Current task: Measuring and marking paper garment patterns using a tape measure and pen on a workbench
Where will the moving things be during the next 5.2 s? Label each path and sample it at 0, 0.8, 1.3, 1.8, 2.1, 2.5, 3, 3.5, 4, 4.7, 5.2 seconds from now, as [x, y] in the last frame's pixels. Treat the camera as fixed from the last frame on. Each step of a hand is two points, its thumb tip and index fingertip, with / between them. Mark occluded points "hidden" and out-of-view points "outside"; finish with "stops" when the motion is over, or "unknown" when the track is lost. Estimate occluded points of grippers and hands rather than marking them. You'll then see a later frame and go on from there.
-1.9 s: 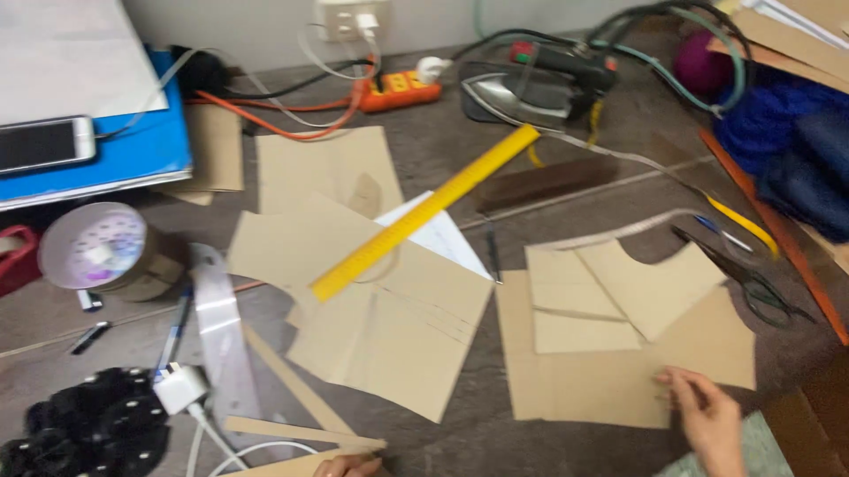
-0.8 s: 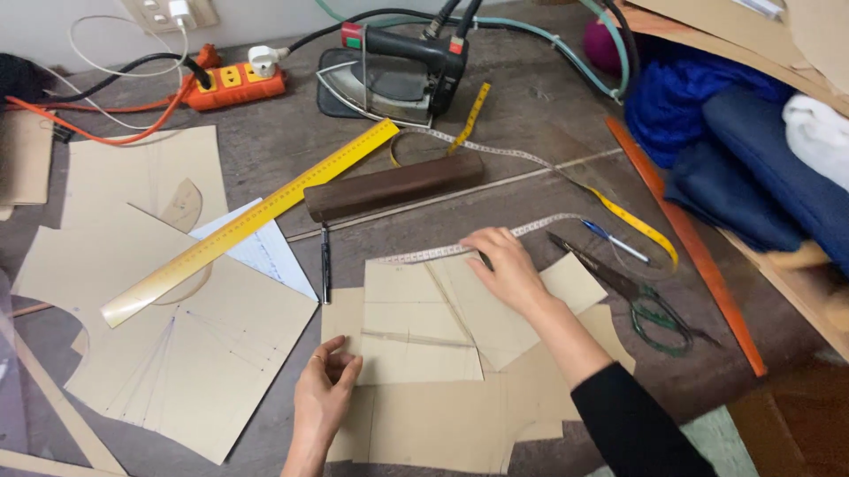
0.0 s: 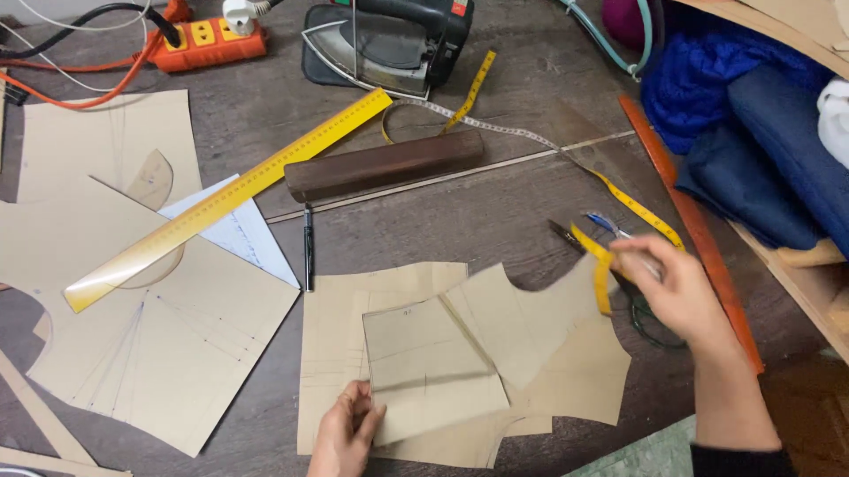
small bodice paper pattern with taped darts: [475, 344] [492, 375] [489, 376] [484, 346] stops
left hand: [381, 406]/[377, 397] [394, 439]/[389, 428] [392, 409]/[369, 413] [410, 369]/[423, 343] [409, 370]/[421, 346] [395, 360]/[403, 350] [376, 334]/[389, 323] [372, 334]/[386, 320] stops
right hand: [621, 260]/[609, 252] [496, 339]/[494, 342] [468, 355]/[471, 365] [468, 357]/[472, 365] [432, 370]/[430, 351] [427, 342]/[422, 337] [417, 326]/[417, 326] [413, 322]/[414, 322] [410, 322]/[409, 323] [415, 317]/[416, 319] [424, 318]/[424, 319]

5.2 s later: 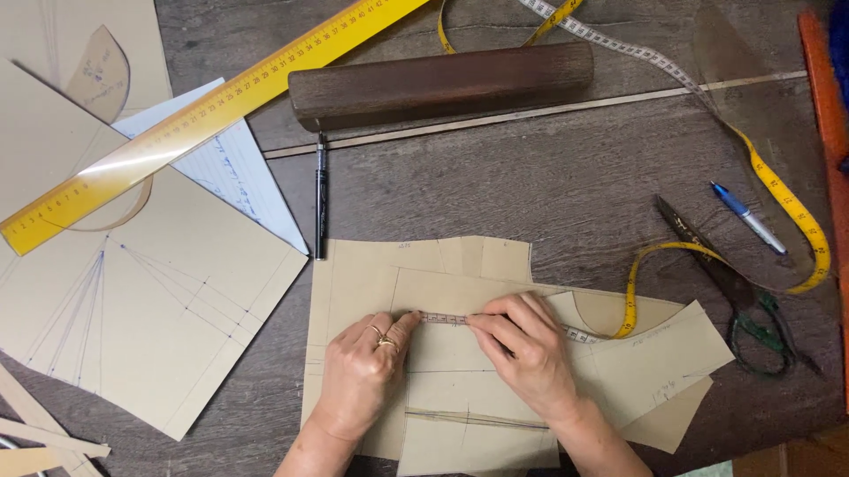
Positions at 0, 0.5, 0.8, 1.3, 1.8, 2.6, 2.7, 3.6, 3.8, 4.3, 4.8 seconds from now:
yellow and white tape measure: [776, 186] [778, 186] [777, 187] [776, 188] [777, 184] [787, 187] stops
left hand: [394, 325]/[416, 312] [390, 325]/[415, 313] [409, 324]/[417, 311] [454, 321]/[456, 314] [459, 324]/[462, 310] [457, 324]/[464, 306] [457, 323]/[464, 306] [492, 322]/[495, 308] stops
right hand: [472, 319]/[472, 322] [474, 317]/[474, 320] [472, 316]/[474, 319] [472, 316]/[474, 318] [509, 323]/[509, 317] [510, 316]/[506, 315] [509, 315]/[506, 315] [511, 314]/[512, 314] [529, 315]/[528, 308] [573, 301]/[569, 302] [588, 294]/[585, 300]

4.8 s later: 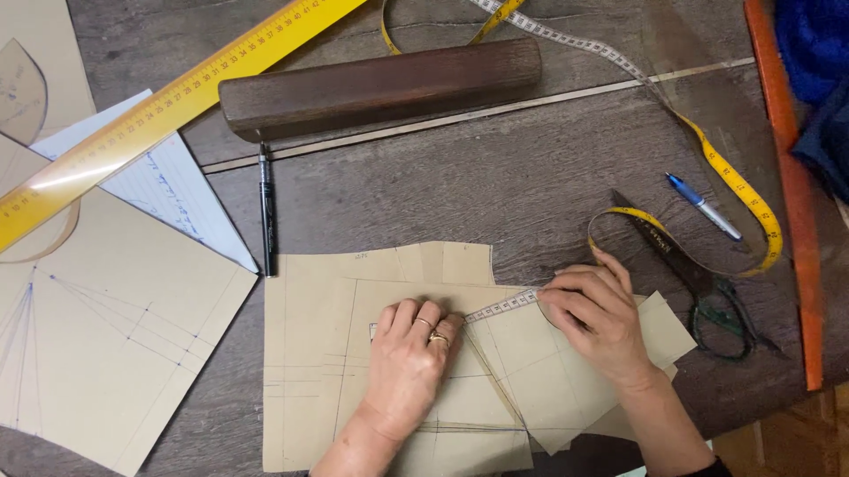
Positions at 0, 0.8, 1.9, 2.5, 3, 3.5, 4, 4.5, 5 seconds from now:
yellow and white tape measure: [730, 176] [729, 173] [750, 190] [754, 193] [760, 202] [766, 212] [758, 206] [752, 196] [760, 199]
small bodice paper pattern with taped darts: [507, 379] [507, 379] [535, 467] outside [489, 271] [483, 211] [487, 206] [481, 212] [481, 212]
long bodice paper pattern: [451, 294] [451, 294] [451, 294] [451, 294] [451, 294] [451, 294] [451, 294] [523, 453] outside
left hand: [456, 325]/[457, 312] [453, 326]/[453, 315] [411, 407]/[391, 364] [431, 452]/[430, 452] [318, 214]/[283, 176] [499, 301]/[516, 283] [458, 310]/[486, 281] [333, 378]/[323, 349] [395, 460]/[364, 472]
right hand: [547, 294]/[544, 301] [527, 307]/[526, 301] [625, 262]/[613, 248] [724, 311]/[691, 307] [759, 326]/[725, 315] [730, 344]/[702, 334] [682, 355]/[666, 339] [627, 362]/[604, 340] [627, 355]/[610, 341]

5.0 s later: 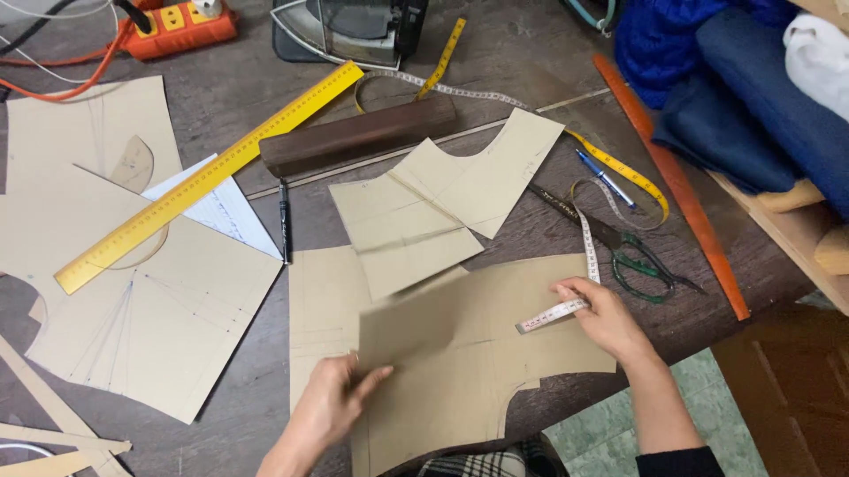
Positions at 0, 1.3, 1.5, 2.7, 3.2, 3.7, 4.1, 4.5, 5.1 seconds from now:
yellow and white tape measure: [613, 162] [603, 162] [603, 164] [593, 174] [589, 168] [565, 152] [543, 146] [533, 147] [533, 149]
long bodice paper pattern: [471, 351] [305, 270] [298, 269] [358, 415] [366, 403] stops
left hand: [388, 372]/[366, 385] [297, 375]/[294, 359] [232, 304]/[209, 290] outside/[388, 439] [340, 402]/[372, 358] [351, 351]/[357, 329] [299, 339]/[314, 324] [304, 334]/[316, 319] [315, 333]/[315, 322]
right hand: [565, 295]/[552, 289] [412, 347]/[411, 345] [404, 340]/[408, 340] [444, 324]/[436, 316] [430, 368]/[404, 349] [388, 347]/[371, 318] [374, 309]/[361, 307] [398, 308]/[380, 297] [397, 308]/[378, 299]

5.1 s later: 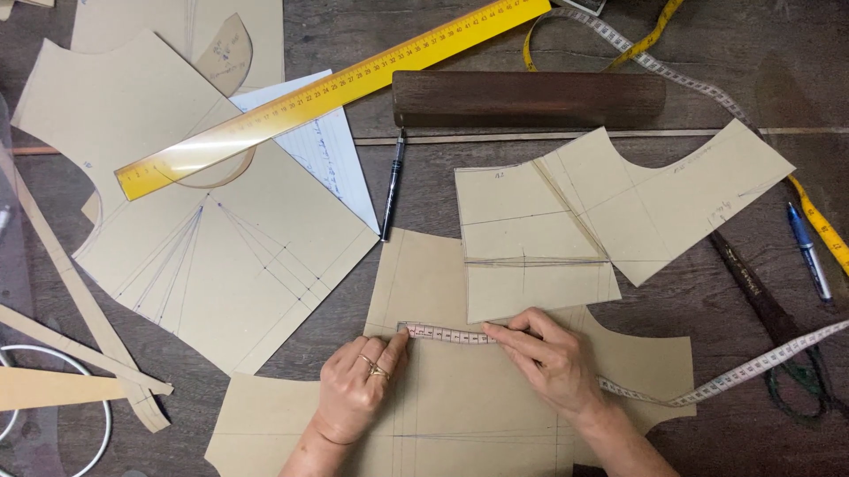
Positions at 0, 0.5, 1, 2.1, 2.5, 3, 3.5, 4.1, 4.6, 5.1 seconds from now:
yellow and white tape measure: [823, 228] [832, 238] [826, 241] [823, 239] [820, 241] [819, 235] [816, 229] [684, 84] stops
left hand: [401, 341]/[405, 330] [404, 344]/[406, 331] [381, 345]/[399, 327] [372, 376]/[391, 325] [370, 383]/[388, 326] [367, 381]/[389, 324] [375, 374]/[394, 321] [82, 242]/[91, 208] outside outside
right hand: [501, 339]/[486, 326] [572, 352]/[574, 351] [581, 345]/[587, 348] [579, 340]/[587, 342] [578, 340]/[587, 342] [578, 340]/[587, 343] [456, 326]/[463, 283] [367, 269]/[399, 226] unknown

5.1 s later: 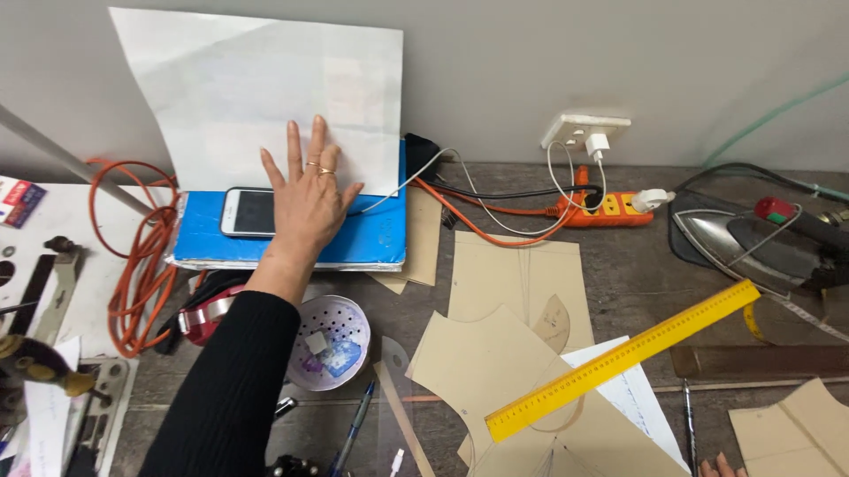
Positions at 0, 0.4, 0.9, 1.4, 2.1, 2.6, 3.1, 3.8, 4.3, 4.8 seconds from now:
yellow and white tape measure: [816, 322] [816, 322] [816, 322] [816, 322] outside outside outside outside outside outside
left hand: [359, 186]/[336, 151] [373, 211]/[349, 176] outside outside outside outside outside outside outside outside
right hand: [699, 464]/[703, 438] outside/[696, 452] outside/[710, 456] outside outside outside outside outside outside outside

